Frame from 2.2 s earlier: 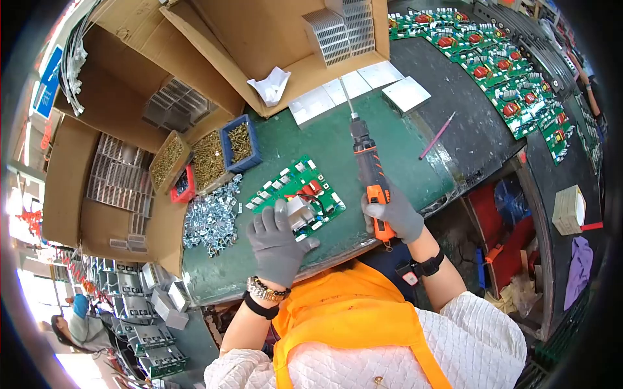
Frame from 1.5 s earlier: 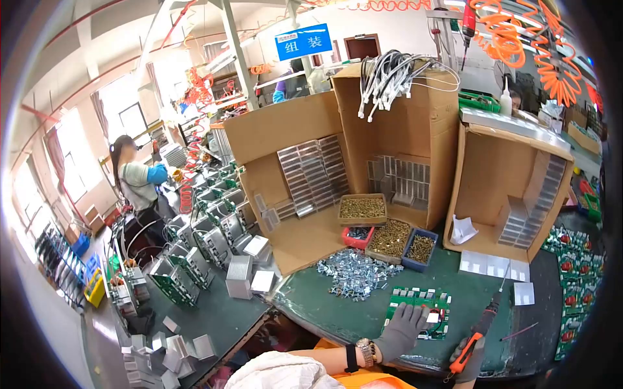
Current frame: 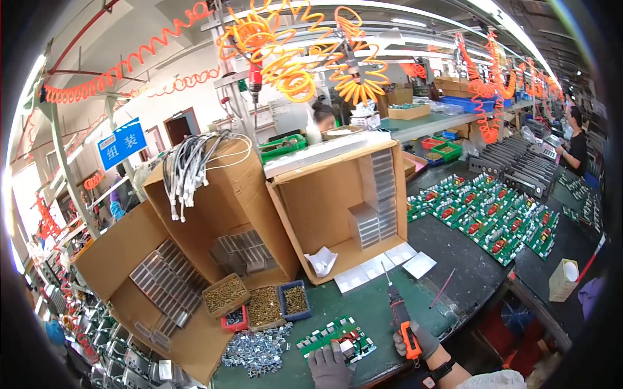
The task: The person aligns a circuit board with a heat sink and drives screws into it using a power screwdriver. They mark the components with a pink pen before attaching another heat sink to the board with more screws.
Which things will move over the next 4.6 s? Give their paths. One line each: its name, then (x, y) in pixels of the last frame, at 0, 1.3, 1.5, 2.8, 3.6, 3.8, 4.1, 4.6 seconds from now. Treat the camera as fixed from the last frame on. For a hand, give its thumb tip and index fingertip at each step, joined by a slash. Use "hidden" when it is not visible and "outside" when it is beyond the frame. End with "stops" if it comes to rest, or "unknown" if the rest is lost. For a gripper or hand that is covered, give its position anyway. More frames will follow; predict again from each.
orange and black power screwdriver: (402, 321) (401, 320) (402, 320) (318, 358) (396, 319) (401, 321) stops

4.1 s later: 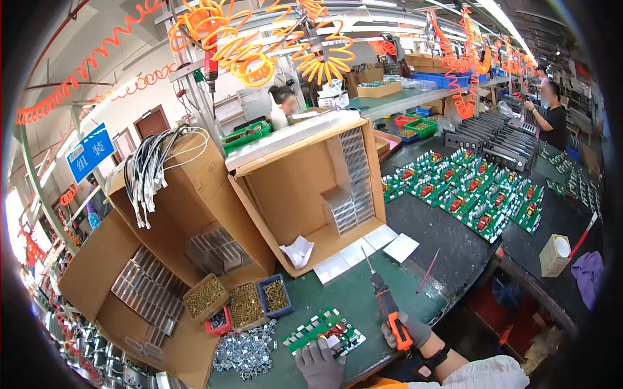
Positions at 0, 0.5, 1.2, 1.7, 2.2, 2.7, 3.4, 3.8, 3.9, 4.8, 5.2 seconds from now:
orange and black power screwdriver: (387, 309) (389, 310) (400, 309) (377, 341) (375, 346) (378, 345) (367, 351) (395, 380) (404, 388) (380, 325) (365, 330)
left hand: (341, 356)/(321, 341) (342, 356)/(321, 341) (294, 372)/(275, 356) outside/(323, 379) outside outside/(281, 388) outside/(289, 380) unknown
right hand: (403, 313)/(386, 323) (402, 311)/(387, 323) (418, 313)/(394, 313) (408, 344)/(377, 365) (405, 349)/(381, 372) (407, 355)/(383, 366) (384, 356)/(364, 366) unknown

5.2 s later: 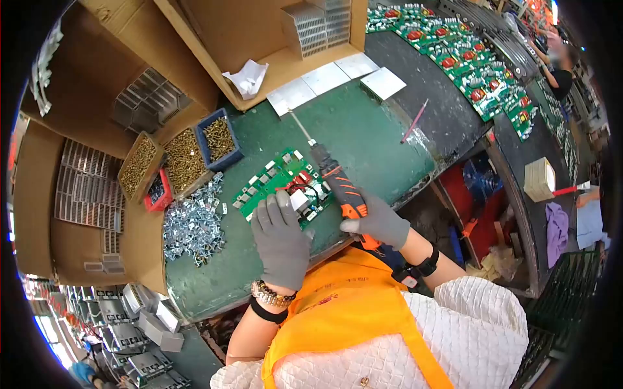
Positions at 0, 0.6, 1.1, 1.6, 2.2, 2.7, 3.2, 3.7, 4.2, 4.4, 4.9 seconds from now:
orange and black power screwdriver: (341, 187) (361, 179) (370, 179) (368, 178) (369, 179) (372, 183) (378, 188) (396, 216) (344, 237) (342, 236) (339, 242)
green circuit board: (287, 187) (287, 187) (287, 187) (287, 187) (287, 187) (287, 187) (289, 192) (290, 172) (258, 174) stops
aluminium heat sink: (296, 201) (293, 207) (287, 213) (288, 211) (289, 211) (287, 214) (289, 214) (257, 166) (242, 150) stops
left hand: (307, 232)/(282, 192) (307, 234)/(279, 198) (314, 237)/(261, 207) (315, 237)/(265, 204) (313, 239)/(267, 203) (301, 238)/(271, 218) (294, 221)/(289, 197) (259, 204)/(256, 161) (243, 189)/(237, 141) (244, 188)/(237, 138) (240, 185)/(234, 132)
right hand: (343, 226)/(344, 193) (364, 208)/(352, 206) (386, 212)/(347, 190) (386, 209)/(348, 187) (386, 211)/(348, 187) (395, 210)/(351, 190) (399, 195)/(374, 192) (413, 254)/(384, 230) (348, 280)/(345, 240) (348, 279)/(344, 239) (349, 283)/(343, 264)

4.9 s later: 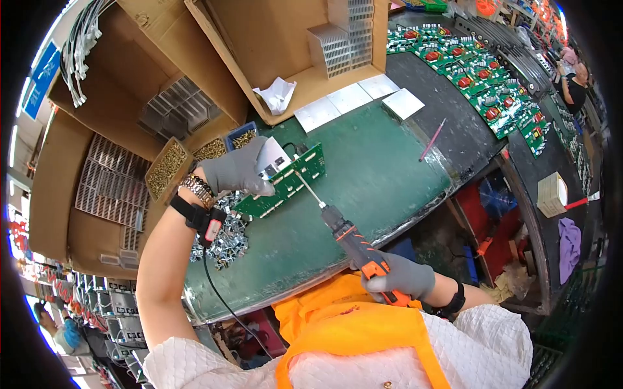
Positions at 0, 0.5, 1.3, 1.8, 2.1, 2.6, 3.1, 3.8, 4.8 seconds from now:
orange and black power screwdriver: (358, 250) (354, 252) (368, 183) (362, 175) (359, 170) (346, 170) (341, 169) (345, 174) (348, 177)
green circuit board: (284, 184) (283, 184) (319, 221) (302, 218) stops
aluminium heat sink: (272, 158) (273, 159) (301, 198) (283, 194) stops
left hand: (269, 192)/(265, 144) (272, 193)/(266, 155) (312, 240)/(289, 172) (229, 183)/(223, 177) (220, 177)/(216, 175) (216, 111)/(220, 107) (240, 85)/(250, 95) (249, 96)/(255, 108) (245, 89)/(255, 99)
right hand: (366, 288)/(361, 271) (361, 293)/(351, 277) (366, 227)/(358, 189) (354, 223)/(350, 186) (357, 218)/(347, 175) (352, 215)/(345, 167) (351, 218)/(346, 168) (354, 221)/(346, 171) (355, 224)/(348, 173)

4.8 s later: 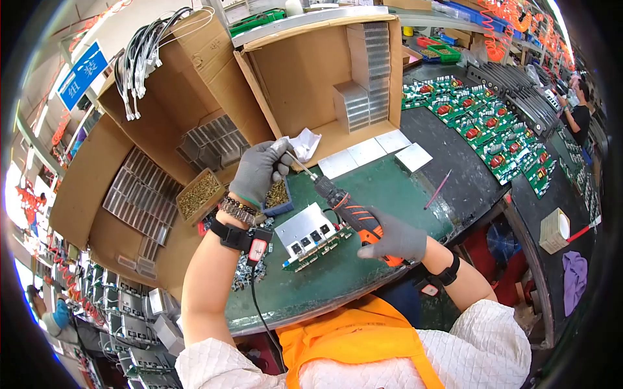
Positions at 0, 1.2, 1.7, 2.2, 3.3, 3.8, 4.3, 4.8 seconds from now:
orange and black power screwdriver: (357, 218) (362, 222) (370, 304) (357, 308) (396, 295) (372, 234) stops
green circuit board: (319, 251) (320, 251) (314, 237) (316, 240) (317, 246) (314, 257) stops
aluminium heat sink: (305, 229) (315, 224) (304, 212) (306, 215) (308, 220) (305, 239) (294, 242) (294, 242)
left hand: (281, 140)/(289, 149) (316, 257)/(306, 200) (308, 231)/(309, 209) (313, 235)/(317, 224) (312, 245)/(312, 226) (316, 271)/(297, 217) (261, 299)/(233, 280) (264, 298)/(237, 281)
right hand: (360, 255)/(358, 216) (358, 263)/(356, 221) (373, 338)/(372, 298) (359, 340)/(355, 310) (391, 334)/(388, 306) (370, 260)/(364, 243) (366, 259)/(359, 246) (370, 256)/(366, 231)

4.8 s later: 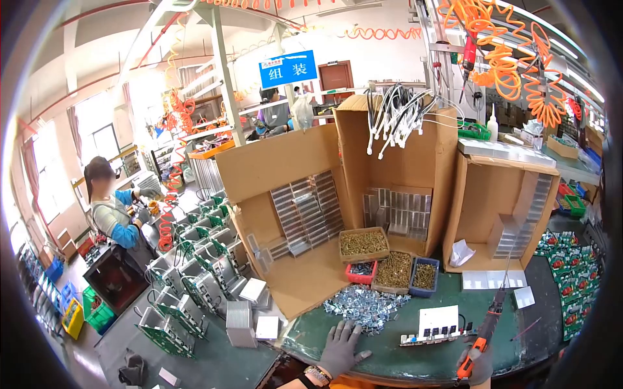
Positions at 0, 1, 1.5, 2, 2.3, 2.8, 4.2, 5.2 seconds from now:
orange and black power screwdriver: (485, 333) (483, 330) (485, 330) (486, 324) (491, 321) (486, 328) (486, 334) (487, 329)
left hand: (369, 350)/(359, 325) (394, 375)/(409, 362) (346, 373)/(351, 365) (322, 384)/(322, 378) (321, 345)/(325, 334) (203, 306)/(190, 289) (349, 317)/(349, 302) (394, 282)/(394, 277)
right hand: (476, 350)/(479, 334) (460, 341)/(458, 330) (472, 346)/(470, 337) (439, 335)/(436, 328) (456, 325)/(452, 318) (461, 346)/(457, 343) (479, 351)/(477, 334) (478, 347)/(478, 327)

